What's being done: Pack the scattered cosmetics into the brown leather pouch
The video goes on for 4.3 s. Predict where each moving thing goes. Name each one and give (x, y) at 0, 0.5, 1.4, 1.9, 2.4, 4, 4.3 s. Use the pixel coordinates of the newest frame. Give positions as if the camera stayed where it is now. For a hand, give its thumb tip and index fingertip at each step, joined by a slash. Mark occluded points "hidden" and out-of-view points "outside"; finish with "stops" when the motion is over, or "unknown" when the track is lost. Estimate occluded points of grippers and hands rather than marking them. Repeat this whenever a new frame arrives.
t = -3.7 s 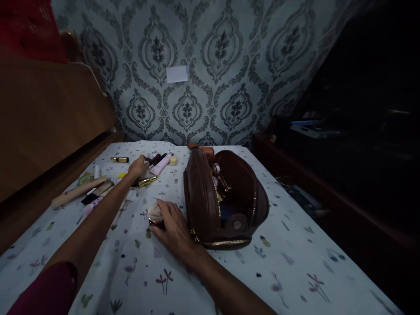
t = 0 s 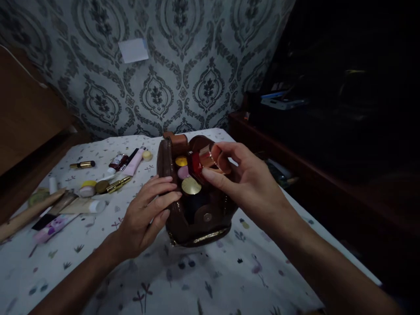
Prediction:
red jar with rose-gold lid: (209, 163) (181, 144) (178, 150) (178, 150) (176, 153) stops
brown leather pouch: (198, 191) (196, 192) (196, 193) (195, 192) (190, 191) stops
left hand: (165, 209)/(183, 196) (165, 210)/(181, 194) (164, 209)/(182, 195) (164, 209)/(181, 195) (165, 210)/(182, 194) (127, 195)/(123, 182) (116, 188)/(119, 183)
right hand: (201, 167)/(208, 153) (176, 155)/(181, 148) (182, 158)/(182, 149) (184, 159)/(183, 148) (182, 191)/(188, 200) unknown

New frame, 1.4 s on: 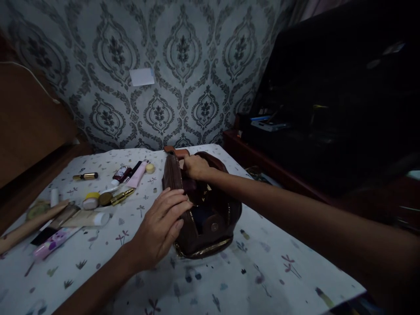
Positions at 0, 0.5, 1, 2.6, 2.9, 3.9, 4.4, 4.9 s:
dark red bottle with white cap: (121, 174) (121, 174) (121, 174) (121, 174) (121, 174) (118, 175) (126, 196) (138, 215)
left hand: (177, 219)/(194, 205) (177, 218)/(193, 205) (179, 219)/(194, 205) (131, 207)/(127, 194) (122, 200)/(125, 194) (113, 180)/(109, 177) (120, 211)/(122, 211) (141, 233)/(147, 216)
right hand: (186, 172)/(186, 163) (188, 172)/(186, 162) (191, 202)/(196, 211) unknown

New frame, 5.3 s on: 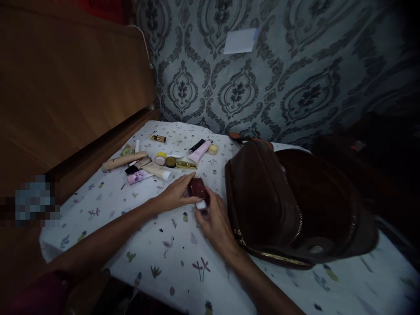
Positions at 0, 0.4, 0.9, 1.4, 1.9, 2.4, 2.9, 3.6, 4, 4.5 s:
dark red bottle with white cap: (198, 192) (196, 195) (197, 193) (200, 197) (201, 198) (202, 196) (198, 200) (195, 199) (190, 204) (198, 197)
left hand: (202, 201)/(198, 173) (197, 193)/(193, 182) (190, 179)/(189, 182) (196, 205)/(201, 190) (194, 207)/(203, 190) (188, 185)/(199, 189) (200, 208)/(197, 196) (200, 204)/(198, 197) (190, 182)/(190, 200) (195, 194)/(198, 194)
right hand: (198, 207)/(203, 186) (199, 207)/(204, 186) (207, 196)/(208, 188) (216, 195)/(214, 184) (220, 195)/(217, 182) (217, 193)/(212, 190) (213, 194)/(207, 198) (207, 194)/(207, 210) (198, 202)/(196, 207) (206, 200)/(204, 193)

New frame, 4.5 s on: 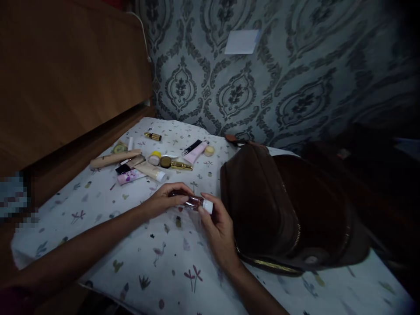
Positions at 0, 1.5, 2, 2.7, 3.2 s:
dark red bottle with white cap: (192, 202) (315, 195) (343, 205) (374, 226) (330, 229)
brown leather pouch: (289, 209) (289, 209) (289, 209) (290, 217) (290, 218)
left hand: (189, 198)/(192, 197) (300, 219)/(290, 166) (313, 220)/(317, 187) (302, 213)/(303, 202) (297, 218)/(293, 223)
right hand: (200, 205)/(198, 197) (382, 180)/(349, 171) (414, 197)/(387, 188) outside/(403, 208) (343, 218)/(337, 218)

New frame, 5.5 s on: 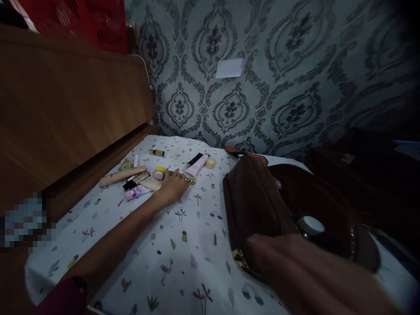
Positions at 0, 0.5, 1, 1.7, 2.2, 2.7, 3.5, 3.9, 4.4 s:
shiny gold cosmetic tube: (188, 180) (190, 184) (200, 205) (193, 210) (190, 210) (191, 209) stops
left hand: (188, 183)/(185, 180) (189, 188)/(190, 185) (199, 197)/(200, 197) (194, 194)/(196, 199) (195, 195)/(190, 199) (192, 192)/(198, 195) (191, 190)/(194, 196) (190, 187)/(194, 194) (194, 196)/(193, 191)

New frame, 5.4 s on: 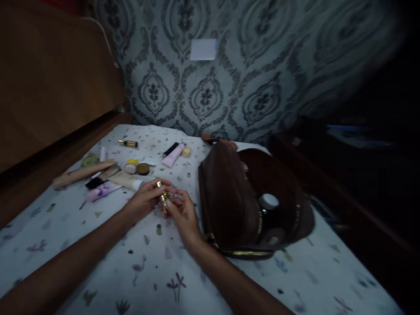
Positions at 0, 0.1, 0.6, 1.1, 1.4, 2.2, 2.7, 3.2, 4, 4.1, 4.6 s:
shiny gold cosmetic tube: (163, 199) (164, 198) (166, 200) (167, 197) (169, 197) hidden hidden hidden (267, 183) stops
left hand: (167, 185)/(171, 184) (167, 185)/(172, 185) (170, 191)/(175, 186) (171, 194)/(177, 192) (164, 193)/(176, 184) (170, 200)/(180, 203) (170, 201)/(180, 205) stops
right hand: (166, 198)/(171, 192) (168, 197)/(172, 192) (170, 199)/(165, 193) (159, 205)/(161, 201) (164, 213)/(171, 198) (256, 180)/(249, 181) (249, 182)/(247, 181) (253, 183)/(248, 183) (274, 184)/(265, 185) (268, 198)/(263, 197) (270, 202)/(270, 210)

